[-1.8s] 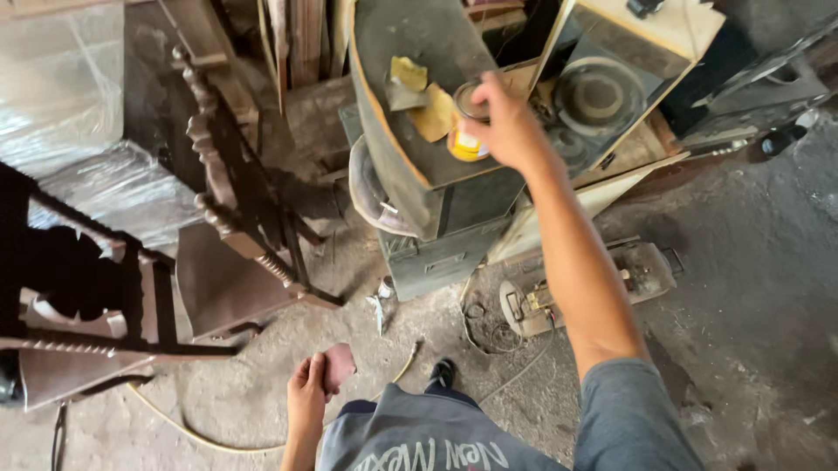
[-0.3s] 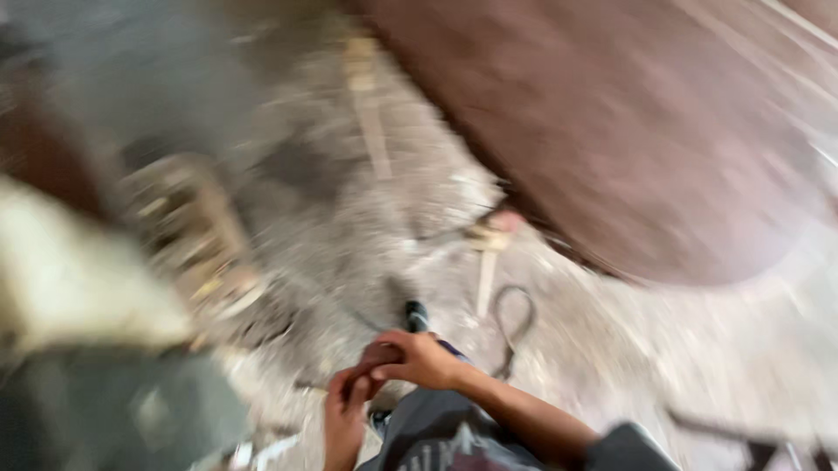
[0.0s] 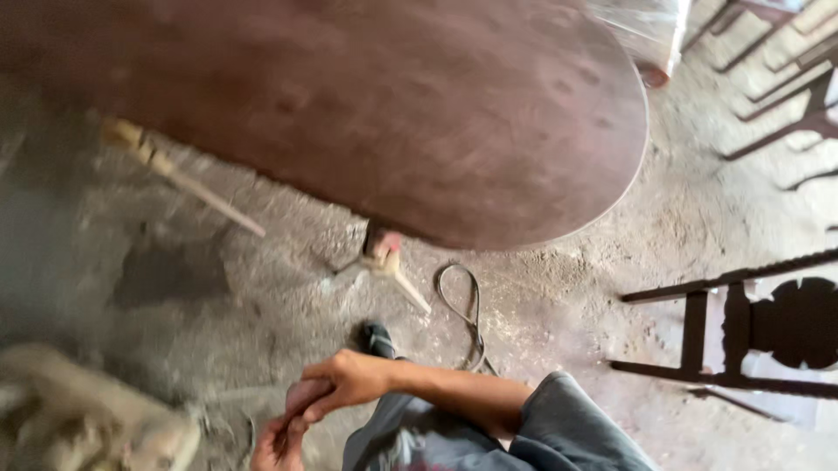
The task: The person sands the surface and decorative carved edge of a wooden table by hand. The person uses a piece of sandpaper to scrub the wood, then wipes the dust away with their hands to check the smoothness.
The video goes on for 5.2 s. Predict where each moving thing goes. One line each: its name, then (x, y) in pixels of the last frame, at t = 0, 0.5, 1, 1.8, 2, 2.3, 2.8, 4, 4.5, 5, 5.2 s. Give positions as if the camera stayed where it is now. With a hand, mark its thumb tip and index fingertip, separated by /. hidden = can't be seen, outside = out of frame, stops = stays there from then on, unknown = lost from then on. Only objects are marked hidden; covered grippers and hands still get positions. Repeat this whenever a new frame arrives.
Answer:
small reddish-brown piece of sandpaper: (305, 396) (304, 265) (279, 201) (316, 185) (388, 195) (401, 208) (398, 206) hidden hidden hidden hidden
left hand: (295, 411)/(295, 412) (288, 282)/(291, 283) (277, 204)/(282, 207) (279, 157)/(286, 149) (269, 123)/(280, 113) (316, 175)/(326, 161) (329, 185)/(350, 169) (321, 207)/(355, 198) (324, 210)/(359, 198) (332, 213)/(367, 198) (366, 220)/(400, 205)
right hand: (311, 420)/(308, 399) (316, 248)/(303, 241) (282, 188)/(280, 178) (312, 173)/(322, 162) (372, 188)/(388, 177) (377, 206)/(396, 192) (376, 202)/(392, 192) (258, 348)/(255, 355) (286, 368)/(290, 374) (287, 391)/(287, 396) (321, 410)/(322, 410)

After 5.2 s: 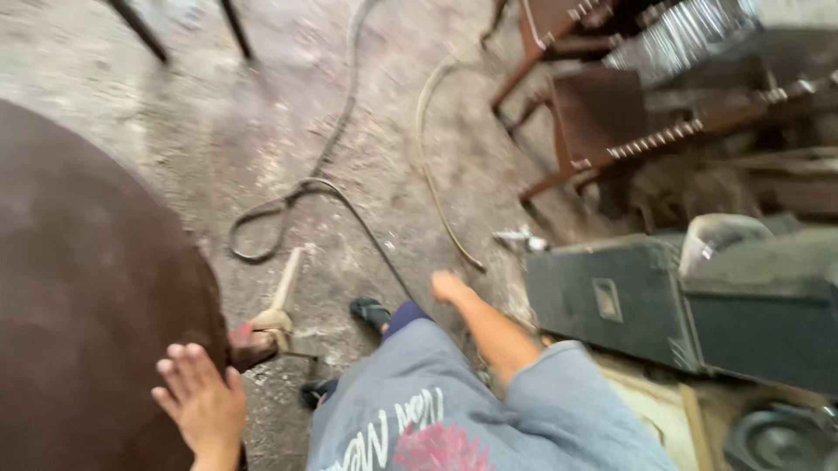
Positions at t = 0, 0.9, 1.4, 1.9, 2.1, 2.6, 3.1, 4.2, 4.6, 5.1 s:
left hand: (235, 376)/(192, 351) (252, 326)/(196, 306) (228, 369)/(167, 372) (152, 426)/(94, 444) (118, 461)/outside (107, 465)/outside stops
right hand: (433, 298)/(433, 298) (390, 259)/(389, 259) (141, 297)/(110, 283) (121, 287)/(93, 264) (123, 283)/(95, 259) (118, 283)/(89, 257) (122, 280)/(99, 254) (128, 371)/(98, 355) (140, 455)/(102, 455) (139, 453)/(103, 454)

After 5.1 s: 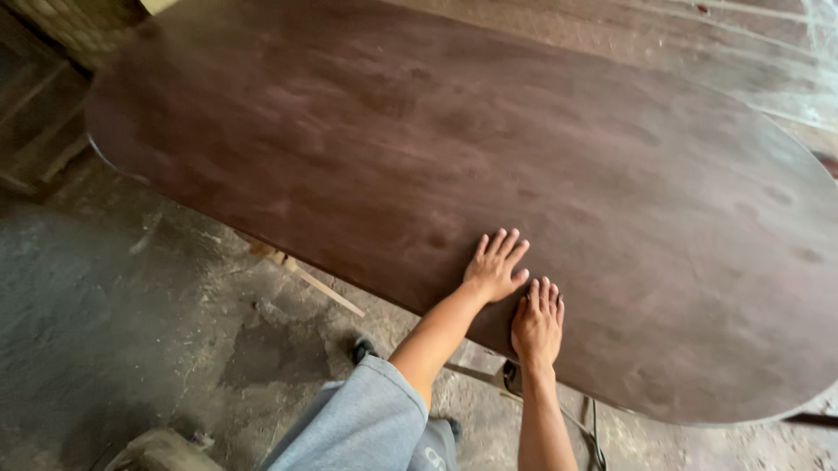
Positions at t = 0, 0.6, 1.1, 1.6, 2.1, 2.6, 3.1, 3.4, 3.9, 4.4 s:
left hand: (526, 275)/(525, 240) (498, 299)/(509, 267) (432, 304)/(456, 278) (421, 253)/(438, 225) (441, 249)/(455, 218) (454, 241)/(468, 211) stops
right hand: (524, 300)/(537, 282) (535, 294)/(551, 280) (518, 302)/(543, 300) stops

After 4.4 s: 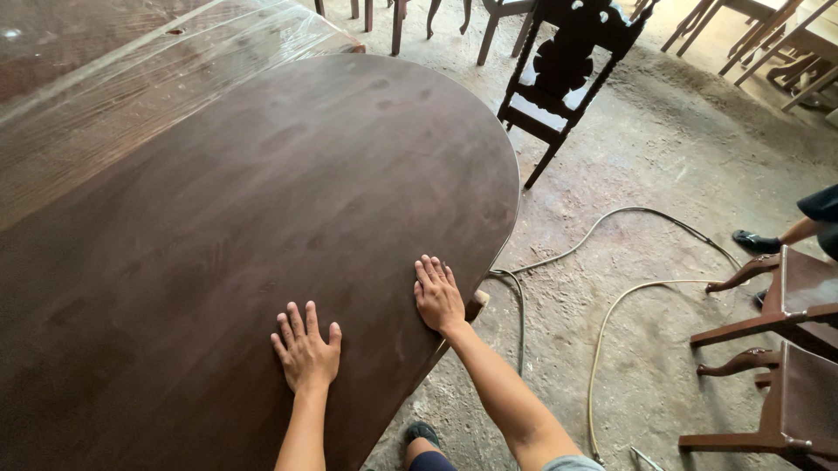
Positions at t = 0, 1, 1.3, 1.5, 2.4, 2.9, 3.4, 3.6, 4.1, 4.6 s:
left hand: (334, 324)/(306, 303) (329, 327)/(306, 304) (336, 324)/(308, 305) (366, 315)/(334, 300) (378, 309)/(345, 296) (365, 339)/(327, 330) (345, 369)/(306, 355) (318, 420)/(278, 403) outside outside
right hand: (418, 284)/(420, 262) (363, 355)/(354, 331) (408, 287)/(403, 265) (414, 270)/(411, 249) (398, 295)/(385, 277) (395, 301)/(381, 284) (385, 297)/(375, 280) (378, 303)/(376, 282) (288, 457)/(272, 430) (252, 417)/(235, 399)

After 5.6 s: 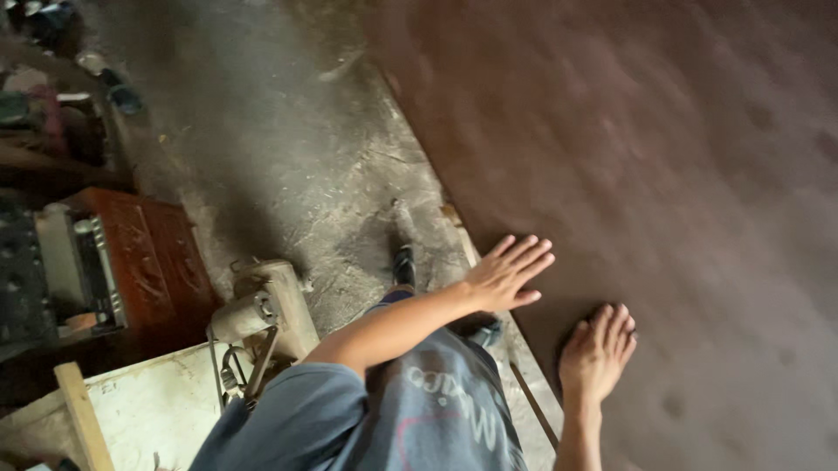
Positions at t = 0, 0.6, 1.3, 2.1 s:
left hand: (538, 293)/(549, 251) (459, 196)/(472, 157) (407, 77)/(415, 38) outside
right hand: (582, 323)/(608, 306) (495, 214)/(517, 199) (427, 69)/(446, 51) outside

